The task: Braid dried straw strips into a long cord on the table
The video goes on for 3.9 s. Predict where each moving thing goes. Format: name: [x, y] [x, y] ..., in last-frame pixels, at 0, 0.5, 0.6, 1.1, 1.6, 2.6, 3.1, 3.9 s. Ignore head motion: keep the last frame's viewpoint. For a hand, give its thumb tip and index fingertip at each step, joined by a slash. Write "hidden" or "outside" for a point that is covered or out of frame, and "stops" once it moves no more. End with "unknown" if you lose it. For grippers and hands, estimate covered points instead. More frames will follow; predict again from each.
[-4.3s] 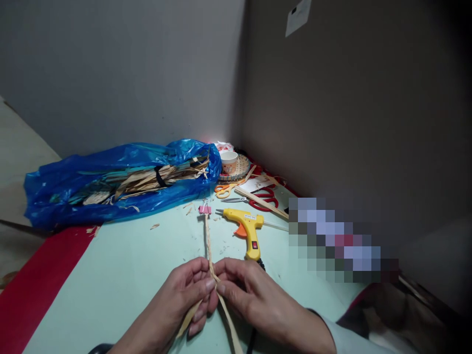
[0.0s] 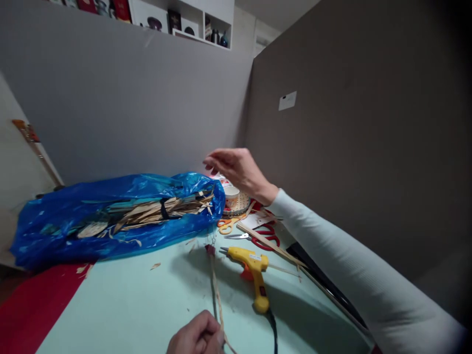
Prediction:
braided straw cord: hidden hidden hidden [217, 296] [219, 284] [218, 276] [219, 281] [215, 298]
wide dried straw strip: [270, 245] [270, 245] [273, 244] [269, 315] outside outside outside [256, 333]
right hand: [228, 156]/[226, 165] [274, 223]/[277, 222] [269, 229]/[275, 226] [256, 274]/[262, 272] [239, 318]/[249, 319] [250, 329]/[251, 327] [249, 330]/[246, 326] [287, 293]/[287, 296]

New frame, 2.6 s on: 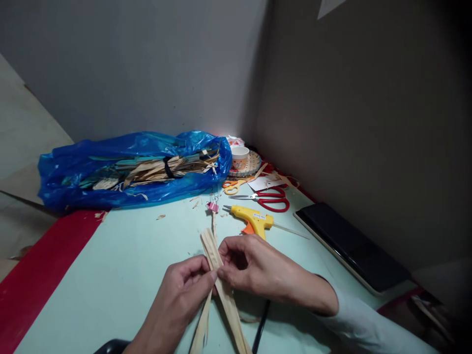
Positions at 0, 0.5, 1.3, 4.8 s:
braided straw cord: [214, 226] [215, 230] [211, 244] [215, 245]
wide dried straw strip: [226, 295] [223, 295] [240, 277] [291, 196]
left hand: [248, 269]/[242, 282] [248, 271]/[247, 267] [245, 263]/[239, 279] [246, 264]/[239, 265]
right hand: [245, 272]/[246, 271] [243, 272]/[241, 269] [281, 245]/[281, 248] unknown

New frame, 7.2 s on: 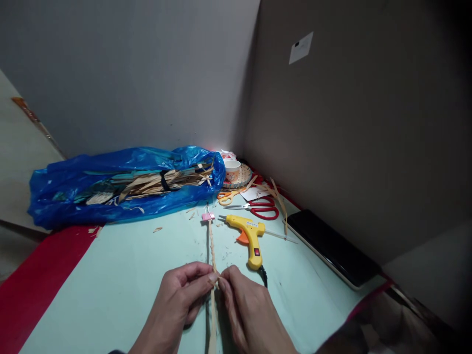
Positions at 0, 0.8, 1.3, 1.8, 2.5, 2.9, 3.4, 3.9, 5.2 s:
left hand: [241, 270]/[238, 281] [245, 268]/[241, 280] [244, 271]/[242, 284] [241, 269]/[238, 279] [241, 273]/[231, 269] [234, 289]/[232, 305] [228, 302]/[236, 312] [245, 278]/[235, 292] [243, 278]/[231, 305]
right hand: [246, 281]/[244, 298] [247, 277]/[250, 302] [244, 298]/[232, 302] [240, 295]/[236, 282] [233, 277]/[237, 290] [236, 281]/[237, 292] [232, 283]/[237, 288] [234, 287]/[233, 293] [300, 216]/[293, 220]

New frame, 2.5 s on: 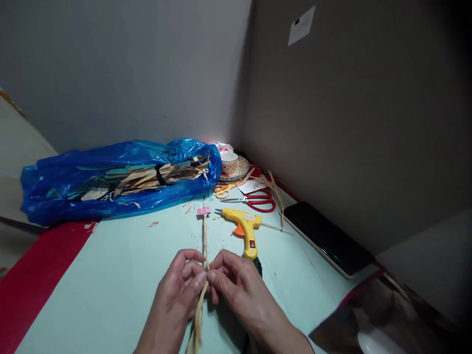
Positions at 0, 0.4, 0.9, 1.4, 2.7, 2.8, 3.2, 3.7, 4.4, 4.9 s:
wide dried straw strip: [279, 198] [279, 198] [279, 198] [279, 198] [279, 198] [275, 195] [273, 191] [226, 285] [230, 304] [223, 303]
left hand: [234, 266]/[226, 262] [228, 281]/[226, 297] [222, 294]/[230, 303] [238, 271]/[230, 284] [237, 271]/[225, 295] [234, 269]/[227, 297] [233, 269]/[224, 294] [235, 269]/[227, 289] stops
right hand: [228, 269]/[231, 281] [231, 273]/[231, 284] [226, 275]/[231, 281] [228, 279]/[227, 285] [296, 208]/[289, 213] [304, 197]/[296, 202] [301, 189]/[294, 194] [256, 296]/[248, 310] [263, 329]/[257, 333] [271, 327]/[250, 310]

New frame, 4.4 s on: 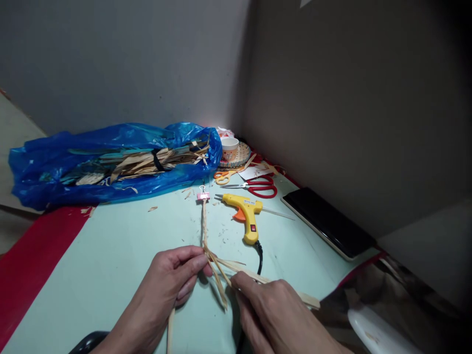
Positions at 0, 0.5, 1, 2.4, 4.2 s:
wide dried straw strip: [230, 283] [222, 282] [213, 292] hidden hidden
left hand: [235, 250]/[231, 271] [234, 251]/[229, 271] [232, 248]/[226, 266] [231, 252]/[233, 265] [225, 282]/[226, 299]
right hand: [263, 306]/[257, 309] [270, 304]/[249, 289] unknown

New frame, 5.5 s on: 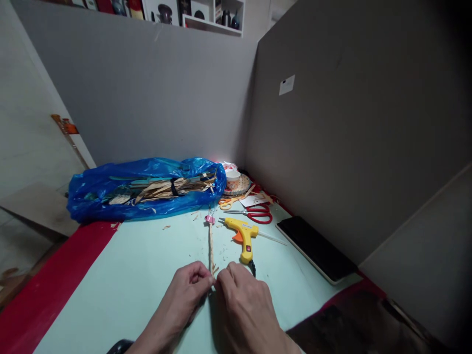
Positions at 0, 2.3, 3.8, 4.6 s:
left hand: [240, 277]/[229, 284] [226, 289]/[224, 293] [236, 284]/[230, 289] [234, 285]/[223, 281]
right hand: [247, 284]/[242, 292] [230, 275]/[229, 302] [239, 302]/[231, 301] [226, 284]/[227, 305]

